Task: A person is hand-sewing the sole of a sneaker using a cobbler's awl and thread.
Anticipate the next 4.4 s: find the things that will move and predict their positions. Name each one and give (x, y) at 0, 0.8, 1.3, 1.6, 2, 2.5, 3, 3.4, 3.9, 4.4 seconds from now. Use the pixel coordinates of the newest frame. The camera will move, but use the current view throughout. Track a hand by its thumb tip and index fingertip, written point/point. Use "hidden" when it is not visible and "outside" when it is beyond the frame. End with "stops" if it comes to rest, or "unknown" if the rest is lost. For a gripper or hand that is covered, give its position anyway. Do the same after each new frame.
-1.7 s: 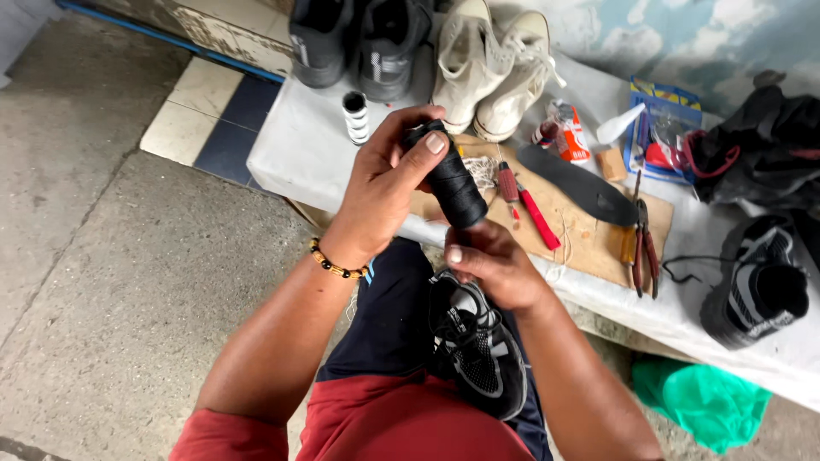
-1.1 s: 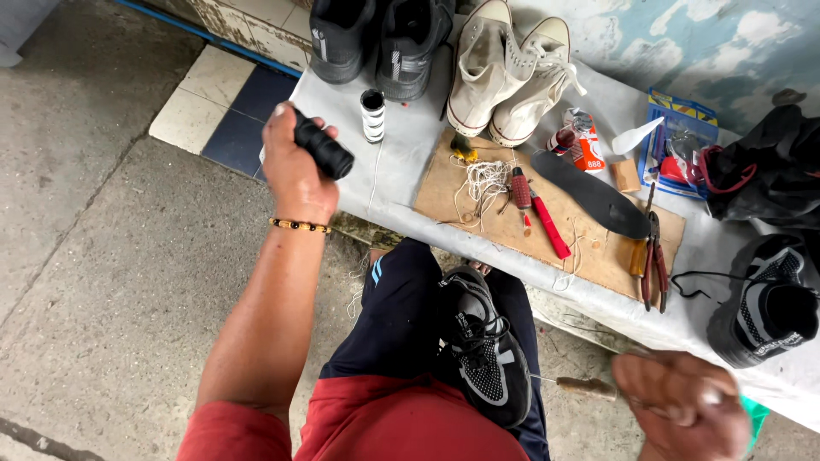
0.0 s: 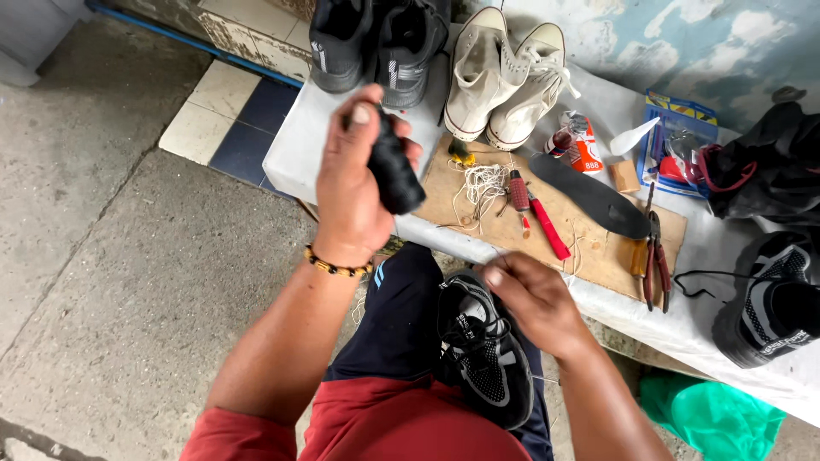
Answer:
black thread spool: (391, 164) (329, 146) (430, 136) (425, 138) (420, 146) stops
left hand: (362, 104)/(374, 92) (317, 104)/(305, 89) (442, 148)/(433, 112) (439, 153)/(430, 122) (505, 328)/(509, 349) (484, 350)/(494, 306) (368, 234)/(372, 230) (373, 258)/(385, 210) (464, 297)/(468, 292) (409, 264)/(416, 273)
right hand: (489, 273)/(485, 280) (582, 426)/(607, 436) (426, 345)/(464, 362) (454, 326)/(462, 322) (571, 319)/(556, 304) (561, 341)/(533, 326) (668, 345)/(639, 340) (573, 335)/(560, 332) (592, 318)/(564, 310) (530, 316)/(509, 325)

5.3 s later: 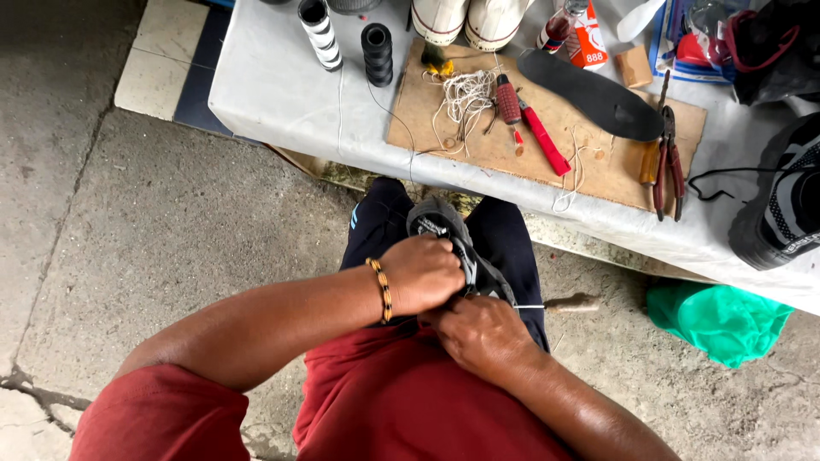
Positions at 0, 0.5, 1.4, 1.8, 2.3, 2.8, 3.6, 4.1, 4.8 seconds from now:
black and grey knit sneaker: (464, 262) (462, 267) (460, 287) (462, 282) (468, 288) (468, 288) (455, 259) (451, 276) (452, 290)
wooden-handled sewing awl: (564, 305) (564, 305) (543, 317) (541, 308) (546, 282) (546, 282) (546, 282) (546, 282) (570, 307)
left hand: (458, 277)/(443, 286) (447, 282)/(440, 290) (462, 300)/(454, 295) (478, 292)/(458, 296) (450, 191)/(477, 213) (458, 201)/(486, 207) (438, 273)/(437, 272) (433, 301)/(423, 305) (439, 308)/(421, 311)
right hand: (433, 321)/(434, 322) (431, 321)/(413, 323) (525, 319)/(525, 316) (521, 314)/(528, 317) (519, 281)/(517, 266) (502, 254)/(488, 254) (438, 310)/(439, 304) (421, 327)/(411, 323) (554, 330)/(543, 315)

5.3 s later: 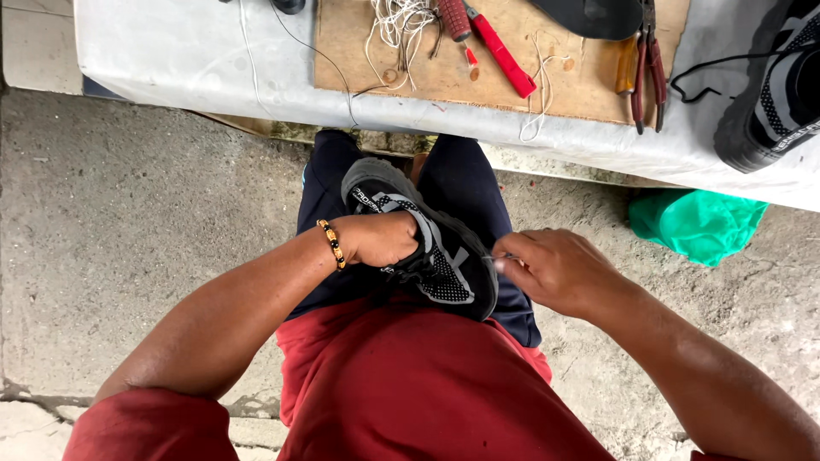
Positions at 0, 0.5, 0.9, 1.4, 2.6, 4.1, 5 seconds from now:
black and grey knit sneaker: (425, 241) (427, 234) (426, 238) (407, 247) (411, 264) (387, 253) (423, 267)
wooden-handled sewing awl: (523, 264) (526, 236) (578, 280) (503, 300) (637, 274) (633, 250) (510, 304)
left hand: (424, 254)/(404, 262) (432, 242)/(429, 250) (426, 236)/(452, 244) (442, 276)/(428, 260) (431, 282)/(443, 271) (412, 264)/(417, 256) (451, 267)/(453, 246)
right hand: (503, 263)/(511, 258) (494, 264)/(526, 258) (616, 236)/(611, 233) (467, 288)/(474, 259) (594, 223)/(587, 224) (601, 227)/(603, 226) (477, 278)/(502, 277)

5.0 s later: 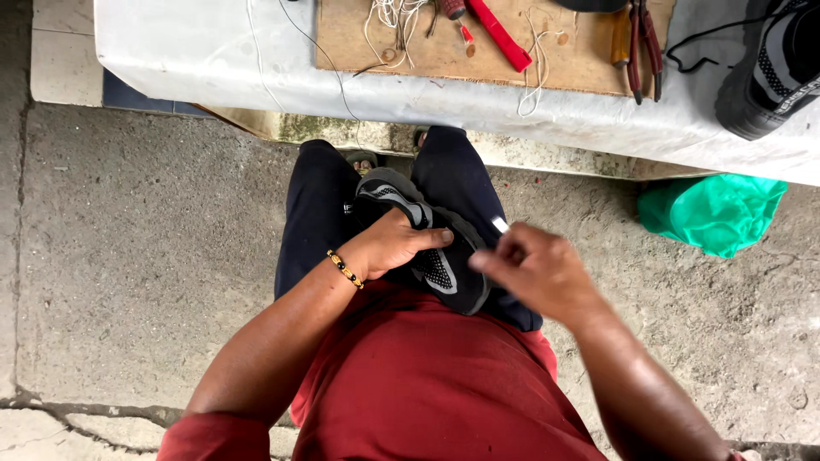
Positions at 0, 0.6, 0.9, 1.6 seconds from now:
black and grey knit sneaker: (425, 241) (428, 239) (392, 211) (392, 211)
wooden-handled sewing awl: (509, 238) (515, 241) (546, 234) (567, 218)
left hand: (454, 243)/(456, 224) (417, 221)/(410, 197) (529, 249)/(546, 203) (473, 188)/(488, 157)
right hand: (481, 252)/(507, 253) (496, 242)/(497, 249) (538, 237)/(525, 245) (531, 215)/(530, 214)

